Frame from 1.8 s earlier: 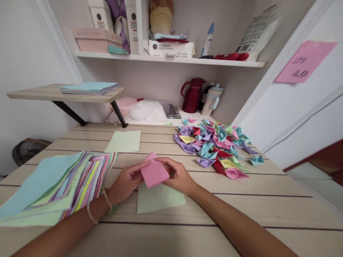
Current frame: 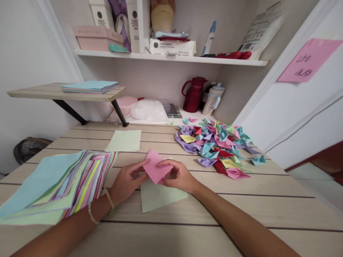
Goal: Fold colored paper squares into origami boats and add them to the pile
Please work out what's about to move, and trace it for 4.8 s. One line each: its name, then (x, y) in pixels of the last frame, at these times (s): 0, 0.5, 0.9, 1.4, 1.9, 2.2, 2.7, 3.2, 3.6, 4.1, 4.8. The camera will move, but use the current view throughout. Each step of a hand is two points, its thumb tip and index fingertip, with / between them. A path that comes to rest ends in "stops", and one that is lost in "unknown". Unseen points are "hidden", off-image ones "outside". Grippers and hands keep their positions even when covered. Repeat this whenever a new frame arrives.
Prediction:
pink origami paper: (156, 167) (154, 163) (153, 163) (155, 168) (155, 167) (158, 170) (159, 177) (160, 172) (157, 185) (157, 189) (152, 187)
left hand: (150, 175)/(151, 160) (149, 174)/(150, 168) (146, 167)/(148, 163) (148, 168)/(150, 166) (149, 171)/(149, 167) (150, 173)/(149, 165) (152, 179)/(151, 178) (153, 176)/(152, 174) (152, 172)/(152, 171) (153, 177)/(152, 170) (150, 170)/(145, 167)
right hand: (159, 185)/(157, 170) (160, 170)/(160, 169) (164, 172)/(157, 162) (161, 179)/(153, 173) (163, 168)/(163, 156) (161, 173)/(164, 162) (162, 177)/(162, 172) (161, 171)/(160, 171) (162, 176)/(157, 175) (159, 181)/(152, 177) (157, 188)/(152, 176)

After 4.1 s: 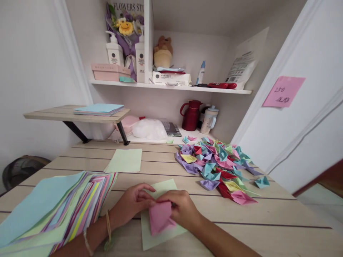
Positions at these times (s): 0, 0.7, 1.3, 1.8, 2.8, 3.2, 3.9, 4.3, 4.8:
pink origami paper: (160, 217) (155, 214) (159, 193) (161, 196) (160, 193) (157, 193) (155, 195) (157, 197) (160, 193)
left hand: (156, 202)/(154, 194) (152, 194)/(147, 190) (152, 194)/(151, 192) (154, 195)/(154, 191) (155, 201)/(157, 193) (156, 204)/(154, 188) (155, 200)/(155, 192) (154, 203)/(159, 190) (153, 196)/(156, 189)
right hand: (161, 207)/(154, 203) (160, 216)/(154, 201) (165, 199)/(163, 189) (166, 191)/(167, 195) (165, 197)/(162, 186) (162, 199)/(159, 187) (161, 203)/(158, 195) (166, 198)/(159, 188) (166, 193)/(163, 189)

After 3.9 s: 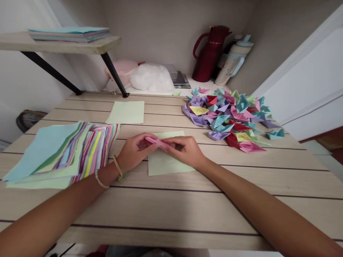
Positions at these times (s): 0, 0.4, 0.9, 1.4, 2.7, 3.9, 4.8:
left hand: (158, 147)/(158, 140) (158, 149)/(162, 139) (156, 144)/(159, 137) (156, 145)/(156, 140) (159, 148)/(159, 137) (159, 148)/(159, 145) (160, 150)/(163, 146)
right hand: (164, 149)/(161, 143) (169, 145)/(162, 137) (170, 141)/(166, 138) (168, 140)/(165, 135) (165, 149)/(161, 137) (164, 148)/(160, 145) (165, 150)/(164, 143)

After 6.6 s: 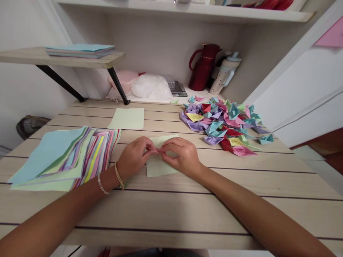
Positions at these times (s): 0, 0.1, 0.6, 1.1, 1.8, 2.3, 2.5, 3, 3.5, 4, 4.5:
pink origami paper: (159, 151) (159, 152) (159, 149) (153, 150) (203, 107) (229, 105) stops
light green origami paper: (165, 158) (165, 158) (165, 158) (165, 158) (168, 154) (161, 161) (150, 160) (156, 159) (153, 155) (151, 156) (133, 149)
left hand: (157, 151)/(152, 150) (157, 149)/(151, 149) (155, 146)/(150, 137) (156, 149)/(152, 147) (158, 172)/(160, 143) (148, 151)/(152, 142) (146, 147)/(148, 143) (147, 145)/(149, 141) (141, 140)/(142, 139) (150, 143)/(150, 137) (137, 129)/(131, 122)
right hand: (162, 154)/(161, 153) (163, 152)/(162, 153) (161, 150)/(163, 152) (156, 155)/(160, 148) (209, 115)/(209, 113) (195, 131)/(198, 110) (175, 141)/(171, 127) (169, 144)/(168, 144) (177, 144)/(173, 141) (183, 152)/(169, 148) (159, 160)/(151, 142)

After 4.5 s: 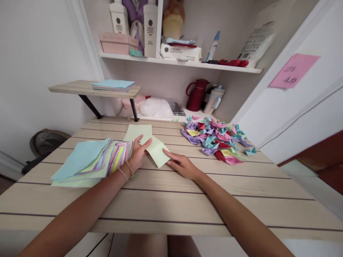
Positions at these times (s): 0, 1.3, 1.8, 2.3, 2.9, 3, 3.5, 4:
light green origami paper: (157, 151) (165, 151) (171, 143) (172, 147) (172, 148) (171, 149) (169, 145) (172, 160)
left hand: (152, 140)/(145, 135) (166, 162)/(165, 145) (165, 153)/(163, 155) (164, 151)/(161, 151) (163, 151)/(159, 146) (162, 149)/(157, 142) (163, 151)/(158, 147) (162, 151)/(163, 147)
right hand: (170, 164)/(163, 150) (173, 157)/(168, 150) (173, 154)/(171, 155) (175, 151)/(172, 150) (171, 168)/(165, 150) (170, 172)/(164, 151) (174, 152)/(181, 140) (173, 161)/(170, 159)

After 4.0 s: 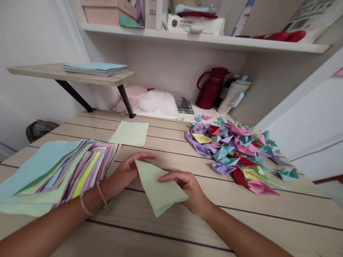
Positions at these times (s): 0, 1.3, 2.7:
light green origami paper: (160, 188) (155, 176) (156, 179)
left hand: (150, 167)/(153, 159) (155, 177)/(157, 176) (155, 170)/(153, 155)
right hand: (162, 189)/(159, 183) (161, 181)/(162, 178) (166, 174)/(165, 176)

